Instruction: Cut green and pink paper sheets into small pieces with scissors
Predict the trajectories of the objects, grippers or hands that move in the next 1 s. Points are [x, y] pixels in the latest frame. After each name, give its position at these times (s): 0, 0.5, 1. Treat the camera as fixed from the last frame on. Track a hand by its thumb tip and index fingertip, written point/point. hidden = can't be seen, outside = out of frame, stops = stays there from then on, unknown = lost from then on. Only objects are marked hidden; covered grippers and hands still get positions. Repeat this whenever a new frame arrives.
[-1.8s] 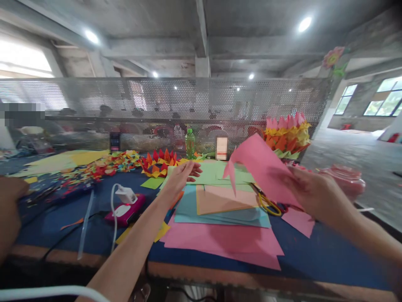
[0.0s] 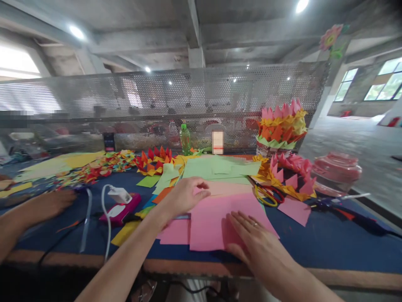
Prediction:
large pink paper sheet: [227, 221] [232, 222] [218, 221]
small pink paper piece: [295, 210] [269, 209] [239, 208]
left hand: [210, 192]/[211, 190] [210, 257]/[215, 220] [199, 256]/[207, 236]

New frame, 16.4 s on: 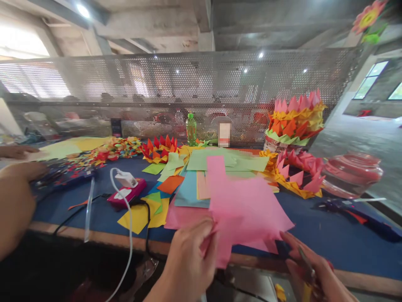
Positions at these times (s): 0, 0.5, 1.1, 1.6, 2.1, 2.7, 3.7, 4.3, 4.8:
yellow-handled scissors: hidden [295, 232] [249, 169] [259, 169] [258, 169] [256, 169] [267, 168] [262, 169] [261, 170]
small pink paper piece: [220, 239] [208, 200] [230, 159] [235, 167] [232, 162] [233, 161] [236, 164] stops
left hand: [218, 236]/[223, 241] [204, 190]/[208, 194] [227, 157]/[224, 161] [238, 173]/[234, 173] [226, 164]/[224, 165] [225, 164]/[227, 163] [230, 167]/[229, 167] stops

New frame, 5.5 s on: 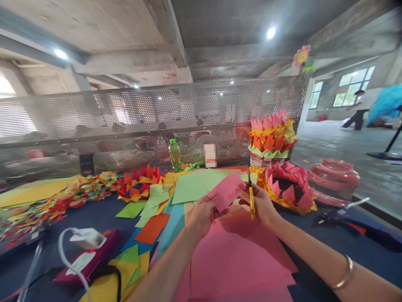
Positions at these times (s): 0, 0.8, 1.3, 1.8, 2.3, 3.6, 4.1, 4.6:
yellow-handled scissors: [251, 195] [244, 203] [241, 205] [246, 203] [244, 207] [242, 212] stops
small pink paper piece: [226, 192] [221, 208] [221, 210] [210, 201] [206, 199] [209, 204] stops
left hand: [222, 197]/[222, 196] [223, 198]/[224, 194] [229, 205]/[228, 203] [218, 193]/[215, 192] [213, 192]/[213, 192] [217, 201]/[216, 198] stops
right hand: [237, 192]/[240, 188] [229, 206]/[233, 200] [226, 211]/[227, 201] [234, 201]/[234, 199] [233, 207]/[230, 207] [231, 217]/[229, 216] [231, 216]/[236, 221] [230, 216]/[232, 217]

